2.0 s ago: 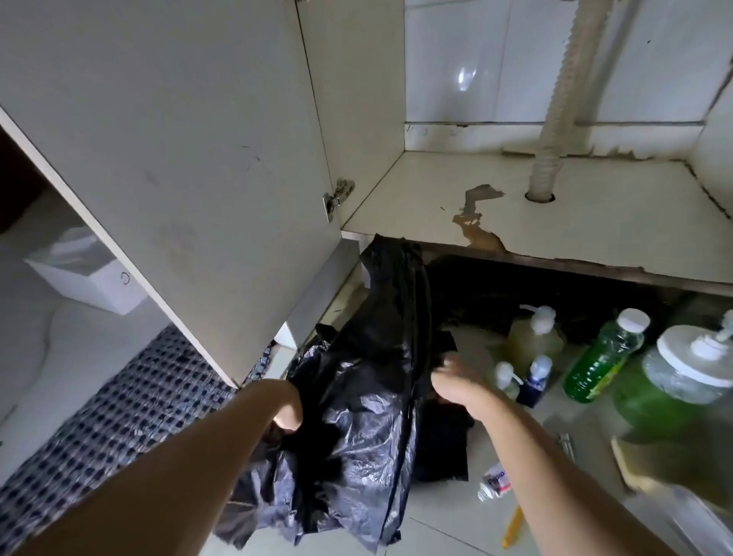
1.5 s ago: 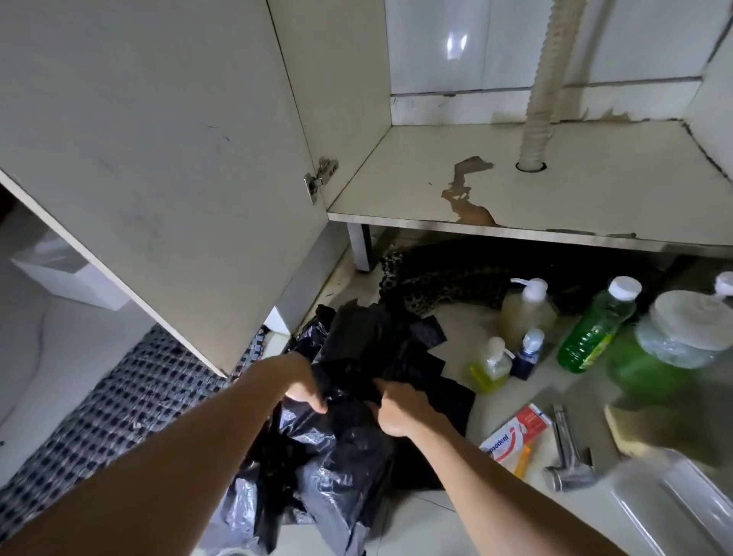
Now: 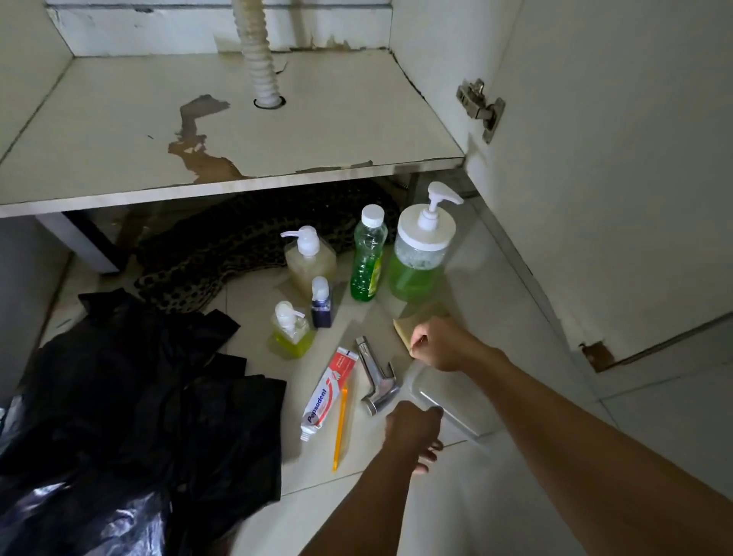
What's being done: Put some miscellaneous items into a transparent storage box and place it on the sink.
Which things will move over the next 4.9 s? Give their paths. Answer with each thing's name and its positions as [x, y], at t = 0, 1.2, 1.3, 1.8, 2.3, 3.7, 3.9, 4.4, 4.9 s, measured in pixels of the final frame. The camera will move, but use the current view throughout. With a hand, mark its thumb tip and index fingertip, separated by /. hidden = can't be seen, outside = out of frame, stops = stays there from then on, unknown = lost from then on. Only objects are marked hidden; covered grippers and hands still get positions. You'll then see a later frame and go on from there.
transparent plastic storage box: [456, 401] [437, 438] [446, 428] [437, 436] [426, 441] [441, 431] [443, 430] [439, 415] [433, 418]
chrome spray nozzle: [376, 376] [394, 323] [408, 347] [438, 442] [433, 437] stops
orange toothbrush: [340, 422] [340, 422] [340, 422] [340, 422] [340, 422] [443, 388] [446, 394] [435, 371] [435, 371]
left hand: [440, 407]/[439, 434] [405, 424]/[414, 447] [402, 421]/[411, 444] [399, 420]/[400, 433] [413, 436]/[407, 439] [412, 440]/[410, 442] [414, 440]/[413, 440] [404, 448]/[412, 449] [401, 444]/[407, 450]
right hand: [414, 348]/[410, 351] [387, 309]/[405, 325] [403, 335]/[418, 338] [434, 424]/[432, 401] [367, 363]/[370, 349] [446, 398]/[440, 388] [453, 394]/[454, 389] [327, 376]/[338, 363] [328, 375]/[324, 378]

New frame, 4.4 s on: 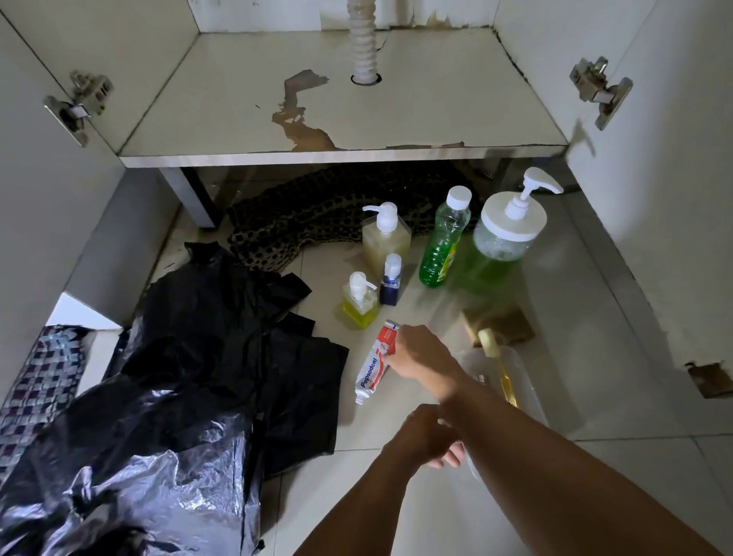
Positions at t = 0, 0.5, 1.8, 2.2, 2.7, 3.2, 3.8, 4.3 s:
transparent plastic storage box: [504, 407] [501, 406] [501, 426] [497, 415] [575, 296] hidden hidden hidden
red and white toothpaste tube: [377, 361] [380, 353] [513, 416] [502, 374] stops
left hand: [457, 435]/[466, 437] [456, 428]/[461, 436] [467, 412]/[458, 420] [450, 410]/[453, 411] [452, 310]/[467, 285] unknown
right hand: [387, 351]/[398, 341] [389, 350]/[384, 352] [492, 381]/[506, 386] [521, 382]/[534, 385] [677, 315]/[632, 322] unknown

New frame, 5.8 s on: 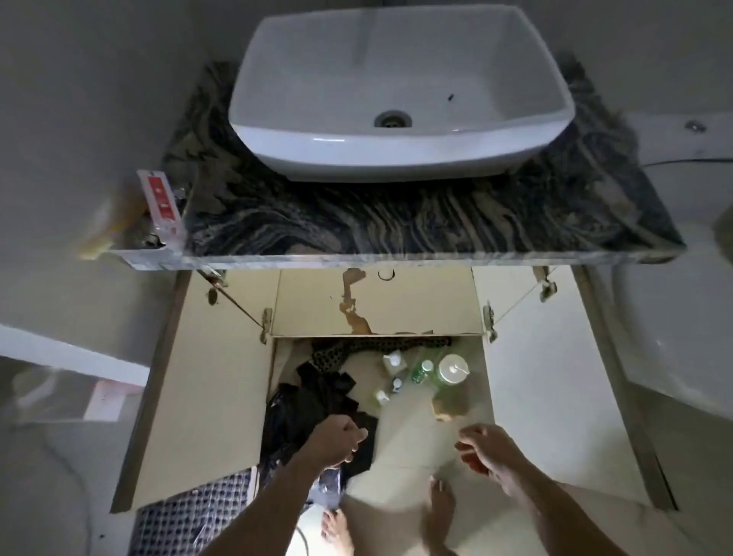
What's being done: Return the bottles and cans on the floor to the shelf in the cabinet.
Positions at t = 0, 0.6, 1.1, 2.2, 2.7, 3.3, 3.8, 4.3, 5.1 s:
large pump jar of green liquid: [449, 373] [449, 373] [453, 378] [466, 332] [459, 292] [466, 270] [463, 278] stops
left hand: [364, 431]/[357, 443] [432, 418]/[422, 409] [445, 403]/[439, 380] [460, 352]/[453, 323] [452, 310]/[445, 285] [448, 291]/[455, 269] [421, 344]/[428, 341] [397, 373]/[398, 354] [403, 369]/[402, 356]
right hand: [463, 440]/[461, 445] [465, 422]/[468, 416] [446, 393]/[459, 373] [454, 332]/[477, 312] [451, 287]/[471, 274] [464, 261]/[481, 250] [450, 339]/[448, 337] [433, 381]/[430, 355] [429, 370]/[429, 360]

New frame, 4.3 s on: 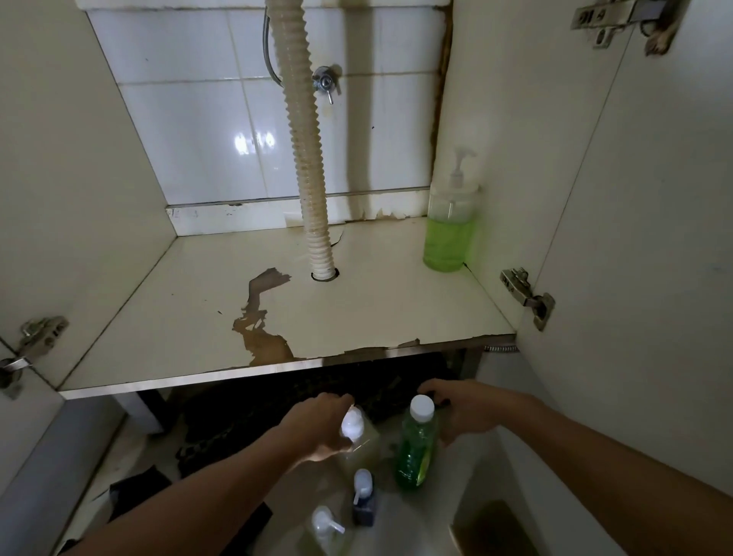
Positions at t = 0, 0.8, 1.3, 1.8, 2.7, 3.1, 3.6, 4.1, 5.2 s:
green dish soap bottle: [417, 445] [427, 416] [431, 351] [418, 262] [408, 230] stops
pale amber pump bottle: [356, 441] [363, 442] [355, 375] [361, 284] [364, 256] [364, 249] stops
small yellow pump bottle: [325, 531] [325, 531] [325, 531] [325, 531] [325, 531] [325, 531] [325, 531] [333, 538] [294, 293]
small blue pump bottle: [363, 500] [363, 500] [363, 500] [363, 500] [363, 500] [363, 500] [363, 500] [375, 496] [331, 285]
left hand: [355, 443]/[354, 401] [368, 429]/[364, 402] [362, 346]/[359, 315] [364, 255]/[360, 236] [372, 224]/[364, 192] [363, 286]/[366, 282] [295, 530]/[332, 467] [316, 535]/[336, 505] [299, 281]/[284, 259]
right hand: [441, 444]/[421, 390] [425, 410]/[419, 387] [421, 333]/[432, 318] [405, 237]/[422, 216] [407, 209]/[422, 180] [395, 288]/[391, 282] [402, 483]/[373, 442] [381, 488]/[378, 474] [327, 270]/[323, 256]

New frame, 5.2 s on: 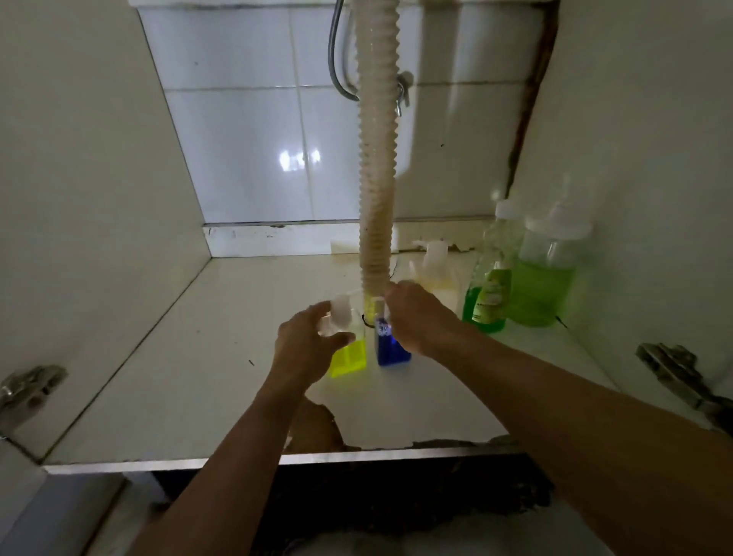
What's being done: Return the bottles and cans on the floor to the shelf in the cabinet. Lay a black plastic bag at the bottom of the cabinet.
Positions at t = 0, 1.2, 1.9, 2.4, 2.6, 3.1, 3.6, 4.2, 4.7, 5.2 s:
small yellow pump bottle: [345, 347] [343, 317] stops
small blue pump bottle: [391, 339] [383, 314] stops
yellow-brown sponge: outside outside outside [545, 447] [510, 433] [514, 421] [539, 379] stops
left hand: [353, 334]/[335, 303] [483, 454]/[467, 398] [477, 513]/[465, 430] [453, 545]/[444, 451] [478, 534]/[454, 440] [488, 509]/[465, 425] [479, 521]/[452, 450] outside outside outside
right hand: [390, 322]/[384, 302] outside outside [564, 451]/[598, 430] [532, 421]/[529, 404] [540, 448]/[519, 392] [534, 373]/[518, 342] [212, 501]/[209, 487] outside outside

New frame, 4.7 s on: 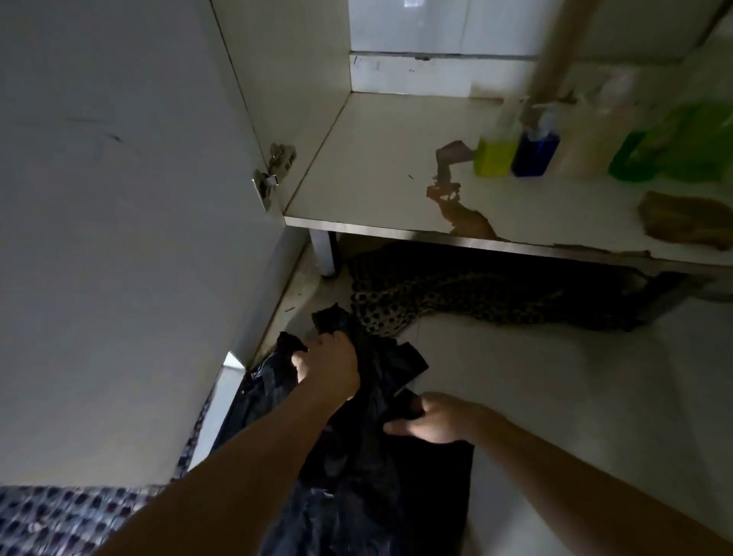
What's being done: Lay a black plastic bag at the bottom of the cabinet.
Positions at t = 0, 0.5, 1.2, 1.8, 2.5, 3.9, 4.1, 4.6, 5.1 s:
single black plastic bag: [361, 447] [372, 446] [345, 533] outside hidden outside outside outside outside
left hand: [350, 371]/[331, 340] [358, 340]/[344, 333] [328, 276]/[312, 270] outside outside [725, 462]/outside outside/[645, 519] outside [566, 483]/[552, 401]
right hand: [380, 423]/[401, 417] [400, 420]/[425, 443] [398, 387]/[408, 406] outside unknown

